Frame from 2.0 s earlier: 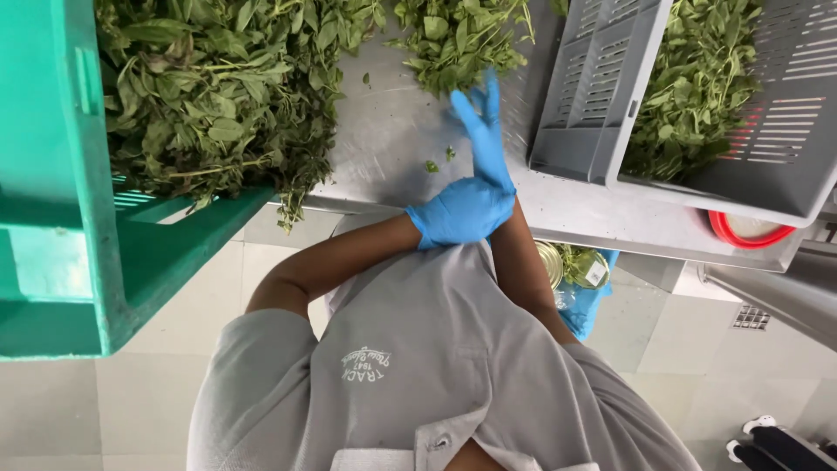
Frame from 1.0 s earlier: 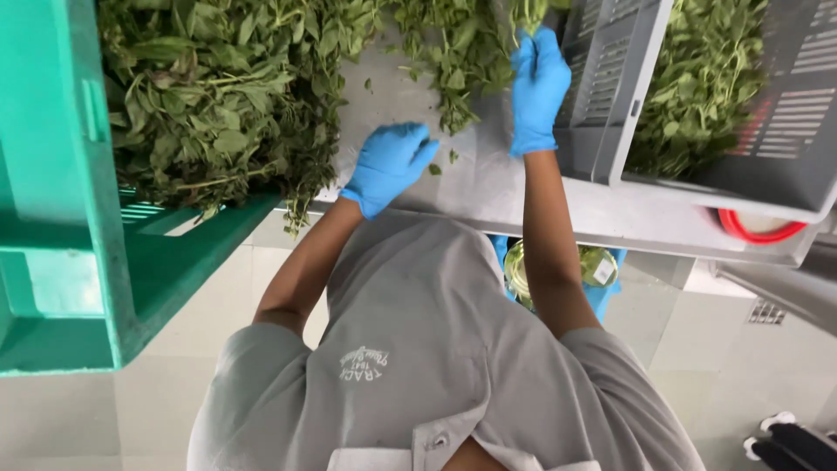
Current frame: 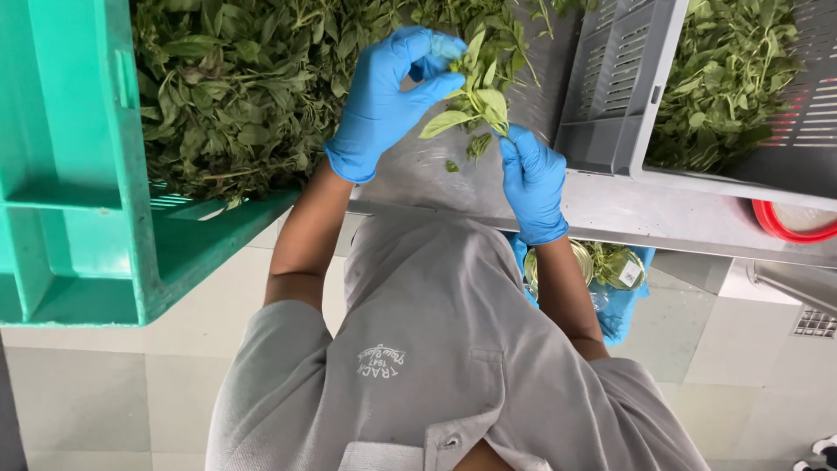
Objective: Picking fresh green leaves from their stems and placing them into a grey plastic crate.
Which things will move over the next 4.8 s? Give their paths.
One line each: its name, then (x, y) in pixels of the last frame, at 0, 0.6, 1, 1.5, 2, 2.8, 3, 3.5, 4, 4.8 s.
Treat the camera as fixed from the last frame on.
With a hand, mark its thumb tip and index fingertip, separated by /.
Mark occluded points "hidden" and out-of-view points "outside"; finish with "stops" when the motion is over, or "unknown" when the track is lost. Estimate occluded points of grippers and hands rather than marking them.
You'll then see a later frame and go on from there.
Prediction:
leafy green sprig: (476, 94) (597, 131) (599, 158) (652, 155) (691, 151) (610, 114) (587, 121) (559, 103) (708, 107) (744, 122)
small leaf bit: (451, 166) (451, 166) (506, 183) hidden hidden hidden hidden hidden hidden hidden
left hand: (458, 82)/(460, 47) (461, 68)/(455, 61) (493, 167)/(495, 145) (618, 244)/(628, 234) (567, 138)/(593, 144) (502, 191)/(504, 187) (550, 158)/(533, 154) (507, 106)/(501, 109) (687, 51)/(686, 50) (651, 88)/(649, 89)
right hand: (503, 141)/(501, 128) (578, 188)/(573, 209) (588, 206)/(579, 203) (614, 207)/(603, 202) (637, 205)/(619, 196) (611, 173)/(603, 173) (593, 175)/(588, 173) (572, 184)/(570, 178) (670, 198)/(665, 203) (696, 190)/(693, 201)

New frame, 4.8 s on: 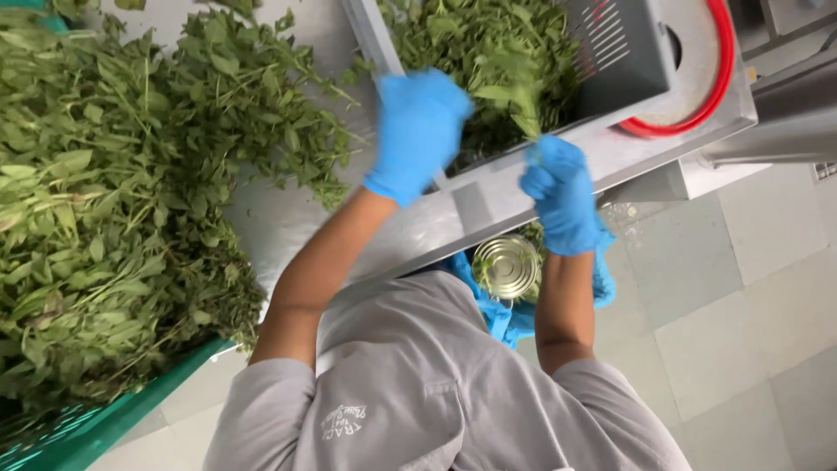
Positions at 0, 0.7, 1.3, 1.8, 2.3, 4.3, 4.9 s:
leafy green sprig: (518, 94) (507, 68) (511, 82) (510, 109) (506, 139) (503, 159) (626, 227)
left hand: (443, 108)/(441, 110) (488, 111)/(467, 70) (474, 63)/(497, 25) (478, 71)/(469, 86) (459, 20)/(463, 25) (496, 124)/(511, 81) (431, 68)/(429, 61)
right hand: (542, 155)/(545, 166) (527, 116)/(532, 127) (541, 145)/(543, 151) (526, 164)/(521, 159) (533, 180)/(532, 185) (554, 179)/(549, 181) (652, 251)/(646, 251)

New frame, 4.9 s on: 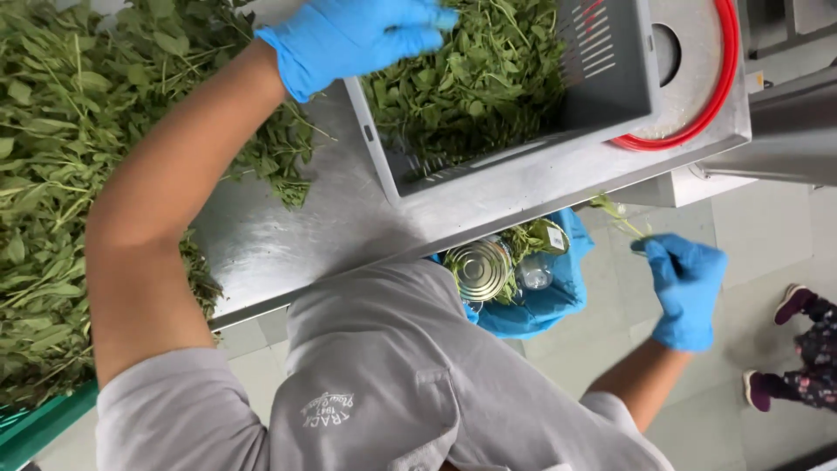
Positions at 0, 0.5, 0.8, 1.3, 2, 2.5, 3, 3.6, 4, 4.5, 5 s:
small green sprig: hidden hidden hidden hidden (457, 59) (535, 235) hidden hidden hidden hidden hidden
leafy green sprig: hidden hidden hidden hidden hidden hidden hidden hidden hidden (260, 159) (271, 178)
right hand: (642, 243)/(635, 243) (555, 255)/(560, 255) (519, 199)/(522, 186) (430, 43)/(421, 31) (465, 59)/(465, 50) (559, 233)/(559, 226) (511, 158)/(518, 150) (269, 207)/(277, 197) (295, 199)/(285, 182) (266, 163)/(263, 157) (302, 202)/(299, 196)

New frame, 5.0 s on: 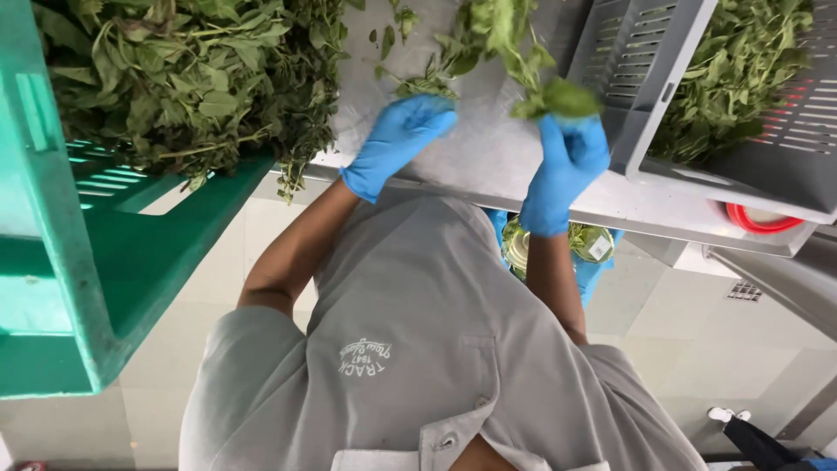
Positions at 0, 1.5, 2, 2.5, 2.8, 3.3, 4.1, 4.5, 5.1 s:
leafy green sprig: (534, 72) (482, 234) (500, 172) (467, 148) (467, 188) (482, 159) (493, 160) (492, 176) (533, 147)
left hand: (442, 120)/(441, 103) (454, 209)/(454, 207) (474, 151)/(486, 132) (461, 153)/(469, 127) (453, 169)/(452, 163) (463, 147)/(463, 153) (486, 149)/(487, 131) (500, 196)/(514, 158) (485, 138)/(479, 154)
right hand: (538, 117)/(549, 111) (498, 213)/(494, 205) (496, 182)/(493, 164) (480, 176)/(479, 165) (483, 179)/(483, 170) (501, 156)/(484, 154) (498, 181)/(505, 171) (505, 184)/(508, 175) (542, 151)/(533, 138)

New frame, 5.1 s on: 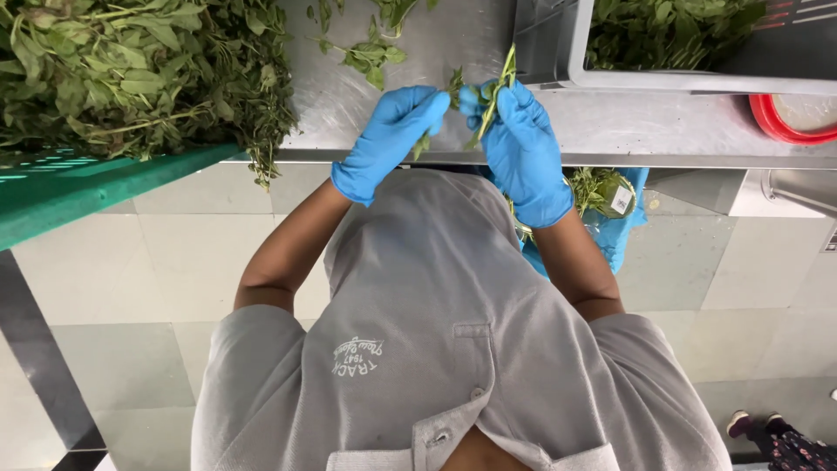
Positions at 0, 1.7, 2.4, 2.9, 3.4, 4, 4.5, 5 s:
leafy green sprig: (494, 99) (545, 147) hidden hidden hidden hidden hidden hidden
leafy green sprig: (370, 56) (370, 56) (370, 56) (370, 56) (377, 33) (438, 39) (449, 73) (457, 119)
plucked green leaves: (421, 144) (388, 140) hidden hidden hidden hidden hidden hidden
left hand: (442, 102)/(443, 121) (397, 126)/(396, 127) unknown
right hand: (505, 101)/(492, 89) (567, 163)/(568, 156) (466, 118)/(492, 77) (492, 115)/(493, 109) (521, 174)/(531, 159) (439, 70)/(437, 53) (455, 83)/(450, 72) (498, 94)/(486, 95)

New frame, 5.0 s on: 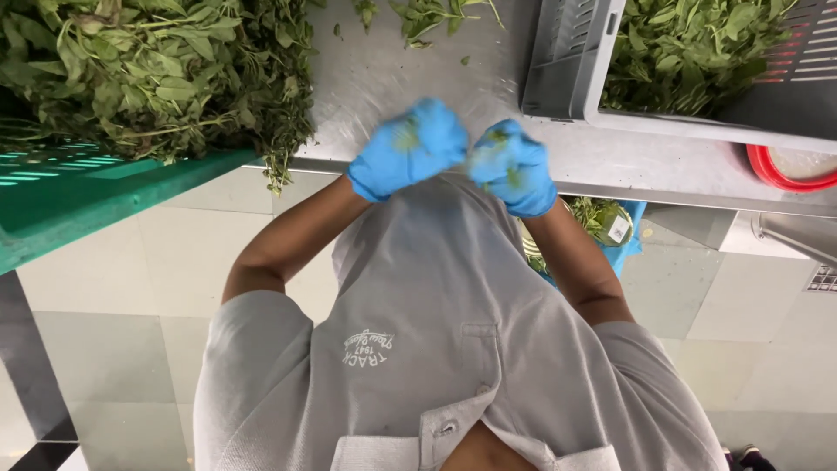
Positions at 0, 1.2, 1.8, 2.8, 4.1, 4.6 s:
leafy green sprig: (471, 154) (453, 132) (500, 224) hidden hidden hidden
leafy green sprig: (425, 18) (425, 18) (425, 18) (425, 18) outside outside
left hand: (438, 132)/(447, 135) (452, 115)/(443, 115) (409, 195)/(412, 196) (392, 93)/(382, 103) (397, 54)/(387, 44) (487, 1)/outside
right hand: (510, 135)/(499, 135) (468, 149)/(469, 142) (531, 232)/(514, 218) (475, 146)/(469, 131) outside (536, 32)/(551, 13)

